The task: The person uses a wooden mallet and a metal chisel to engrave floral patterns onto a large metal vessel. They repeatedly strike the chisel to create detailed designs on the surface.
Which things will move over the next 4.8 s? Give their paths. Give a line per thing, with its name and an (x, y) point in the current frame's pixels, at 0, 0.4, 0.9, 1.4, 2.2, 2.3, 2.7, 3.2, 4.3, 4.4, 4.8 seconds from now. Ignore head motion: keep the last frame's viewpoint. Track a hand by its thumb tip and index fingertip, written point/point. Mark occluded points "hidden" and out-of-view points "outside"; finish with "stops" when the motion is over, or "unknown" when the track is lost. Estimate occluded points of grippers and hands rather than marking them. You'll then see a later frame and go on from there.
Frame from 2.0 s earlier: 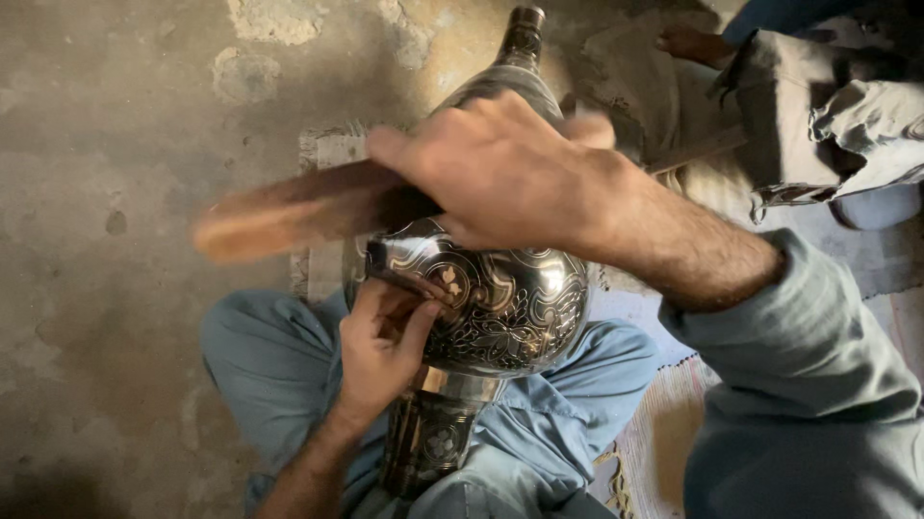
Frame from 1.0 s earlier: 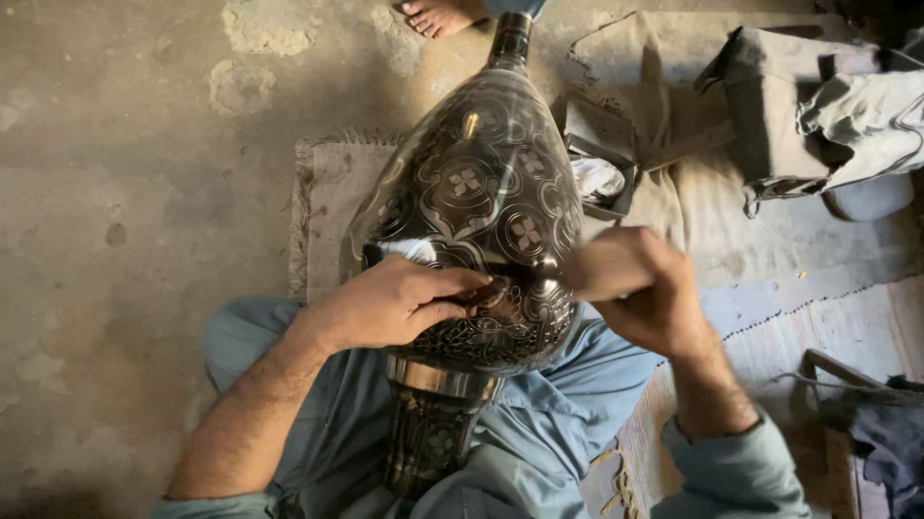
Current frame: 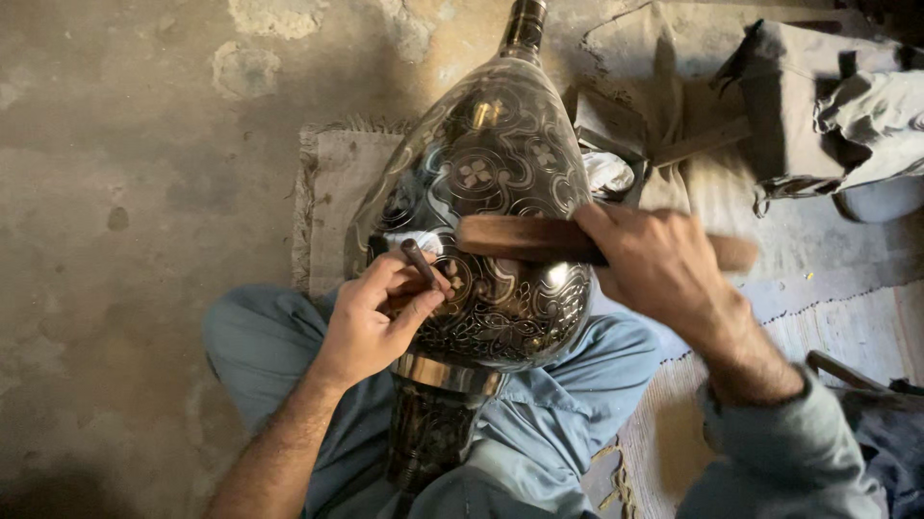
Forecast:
wooden mallet: (592, 242) (484, 148) (457, 193) (511, 215) (595, 328) (689, 353) (593, 276) (571, 245) (478, 204) (438, 219) (466, 180)
small metal chisel: (423, 267) (426, 269) (423, 275) (445, 281) (490, 318) (495, 327) (465, 274) (448, 288) (411, 296) (403, 300) (412, 284)
left hand: (434, 295)/(430, 261) (435, 297)/(431, 268) (438, 303)/(425, 272) (449, 308)/(446, 278) (455, 328)/(505, 301) (460, 330)/(502, 314) (452, 303)/(470, 266) (450, 311)/(463, 285) (429, 312)/(414, 294) (428, 316)/(413, 298) (439, 303)/(420, 281)
right hand: (597, 245)/(595, 224) (520, 183)/(513, 149) (490, 208)/(480, 164) (542, 219)/(524, 181) (592, 300)/(609, 277) (595, 297)/(628, 278) (608, 290)/(602, 260) (573, 250)/(589, 211) (473, 202)/(444, 181) (489, 208)/(458, 187) (522, 172)/(478, 129)

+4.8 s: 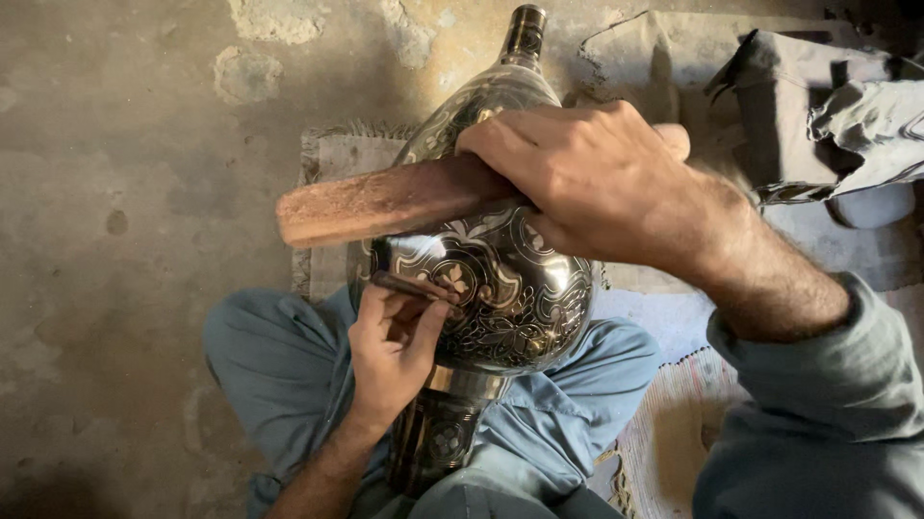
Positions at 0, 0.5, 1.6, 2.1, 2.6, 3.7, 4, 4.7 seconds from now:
wooden mallet: (469, 185) (472, 159) (418, 223) (521, 239) (533, 184) (610, 314) (560, 349) (548, 229)
small metal chisel: (413, 288) (467, 274) (408, 294) (391, 314) (405, 266) (487, 297) (460, 287) (398, 266)
left hand: (440, 308)/(422, 285) (461, 299)/(459, 258) (439, 311)/(423, 290) (433, 320)/(407, 303) (423, 292)/(416, 257) (449, 315)/(479, 286) (417, 319)/(485, 315) (414, 292)/(403, 265)
right hand: (524, 178)/(482, 135) (511, 172)/(477, 102) (444, 209)/(419, 195) (459, 249)/(460, 214) (548, 187)/(529, 159) (603, 306)/(608, 278) (584, 320)/(602, 311) (573, 238)/(571, 205)

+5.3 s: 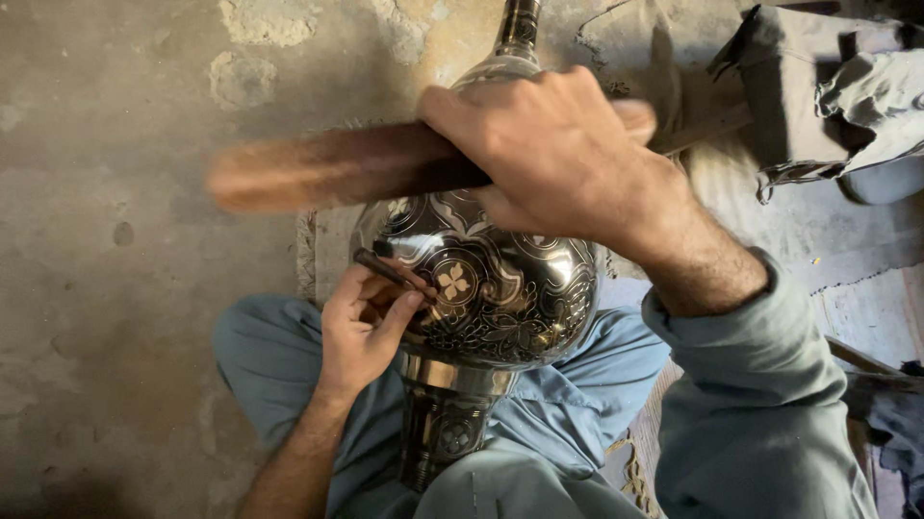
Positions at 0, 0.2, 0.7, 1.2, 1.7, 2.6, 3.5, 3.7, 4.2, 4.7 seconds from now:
wooden mallet: (426, 159) (470, 184) (589, 214) (632, 298) (589, 287) (497, 174) (404, 181) (431, 167) (507, 189) (589, 227)
small metal chisel: (393, 274) (392, 275) (454, 248) (503, 281) (498, 286) (435, 250) (407, 254) (424, 253) (447, 250) (488, 262)
left hand: (414, 294)/(403, 266) (414, 296)/(405, 271) (450, 279)/(461, 248) (474, 298)/(518, 273) (470, 301)/(510, 282) (444, 280)/(437, 239) (430, 279)/(414, 251) (438, 276)/(428, 245) (444, 276)/(446, 242) (464, 287)/(488, 252)
right hand: (479, 155)/(440, 109) (484, 176)/(450, 148) (580, 274)/(599, 243) (617, 330)/(644, 302) (615, 312)/(632, 276) (570, 171)/(558, 150) (466, 171)/(435, 144) (508, 171)/(473, 137) (562, 200)/(553, 171) (596, 266)/(621, 230)

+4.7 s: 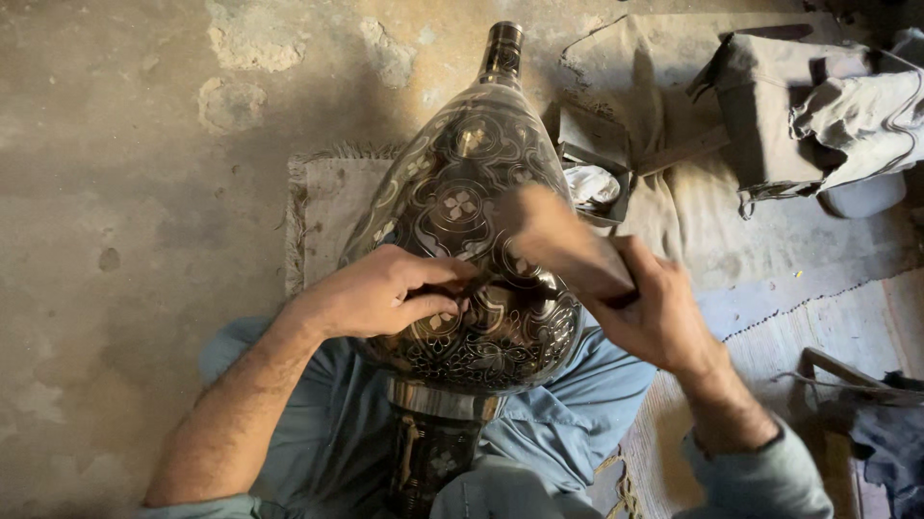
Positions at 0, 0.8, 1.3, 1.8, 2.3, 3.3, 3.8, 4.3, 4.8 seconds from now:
wooden mallet: (575, 249) (562, 319) (586, 341) (573, 311) (614, 282) (512, 195) (596, 363) (550, 272) (526, 182)
small metal chisel: (475, 285) (482, 290) (488, 327) (485, 271) (497, 284) (452, 253) (495, 315) (472, 292) (454, 260)
left hand: (452, 310)/(476, 276) (458, 316)/(493, 283) (450, 333)/(496, 318) (457, 298)/(497, 266) (464, 303)/(504, 283) (442, 285)/(453, 238) (456, 320)/(503, 309) (453, 307)/(487, 280) (440, 288)/(456, 241)
right hand: (582, 287)/(606, 252) (586, 358)/(602, 320) (610, 352)/(626, 320) (591, 351)/(610, 316) (603, 322)/(632, 291) (571, 234)/(566, 187) (572, 293)/(592, 279) (589, 298)/(597, 253) (562, 239)/(567, 193)

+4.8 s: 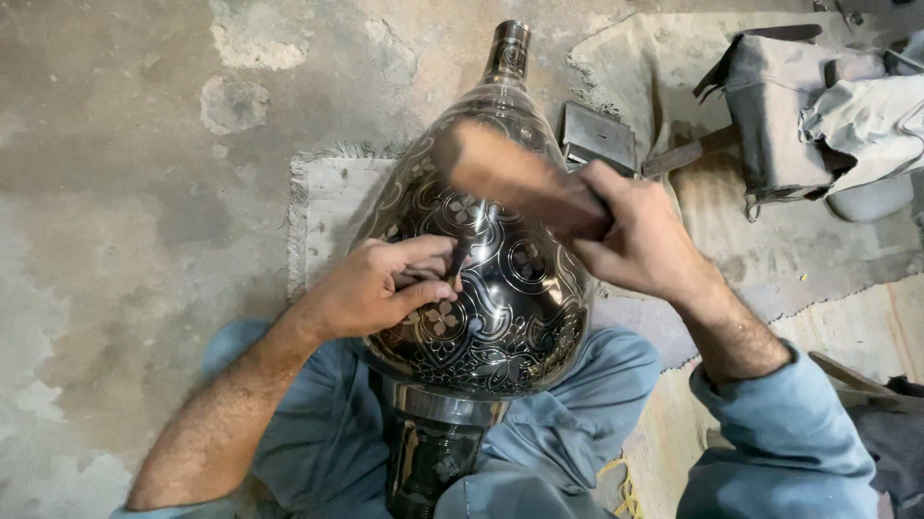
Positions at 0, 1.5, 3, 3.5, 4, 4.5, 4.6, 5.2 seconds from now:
wooden mallet: (531, 185) (471, 179) (431, 168) (496, 191) (437, 200) (396, 167) (442, 182) (545, 155)
small metal chisel: (458, 262) (413, 255) (431, 243) (454, 250) (400, 280) (417, 255) (428, 251) (457, 254)
left hand: (444, 291)/(460, 243) (429, 283)/(420, 255) (442, 279)/(440, 239) (450, 284)/(454, 237) (427, 291)/(411, 281) (439, 287)/(429, 252) (443, 283)/(439, 245) (452, 285)/(454, 237)
right hand: (567, 242)/(573, 196) (540, 193)/(522, 158) (512, 185)/(477, 142) (545, 219)/(546, 177) (448, 187)/(424, 160) (474, 180)/(443, 148) (498, 181)/(468, 142) (564, 225)/(567, 175)

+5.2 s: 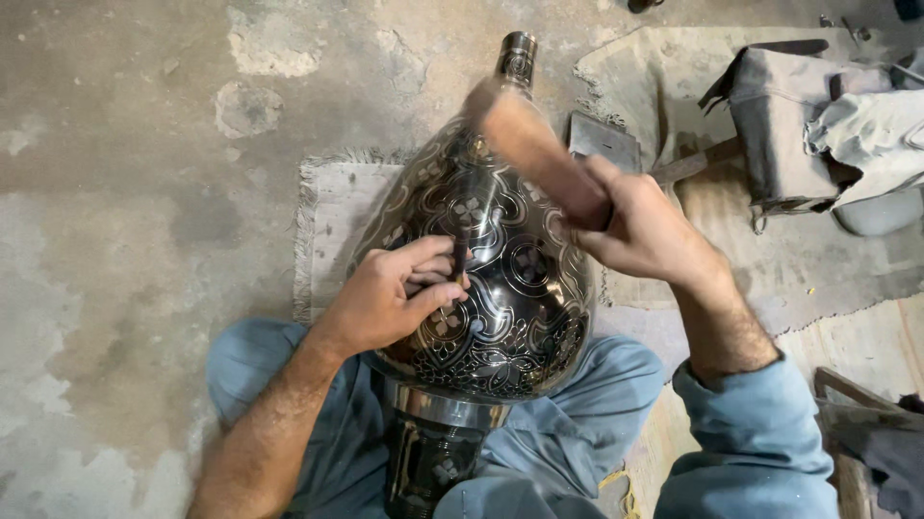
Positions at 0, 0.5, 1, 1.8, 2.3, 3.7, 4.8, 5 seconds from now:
wooden mallet: (549, 161) (569, 244) (603, 258) (617, 237) (625, 258) (536, 222) (400, 198) (439, 163)
small metal chisel: (461, 258) (479, 282) (486, 285) (476, 285) (480, 292) (445, 281) (426, 288) (433, 286)
left hand: (455, 289)/(458, 241) (462, 300)/(493, 263) (459, 309)/(490, 271) (453, 313)/(478, 276) (454, 315)/(486, 281) (438, 310)/(453, 272) (436, 313)/(434, 278) (437, 315)/(437, 279)
right hand: (567, 231)/(570, 182) (598, 265)/(600, 230) (608, 278)/(615, 247) (593, 283)/(607, 254) (620, 283)/(627, 246) (590, 244)/(586, 207) (470, 200)/(446, 166) (514, 209)/(493, 175)

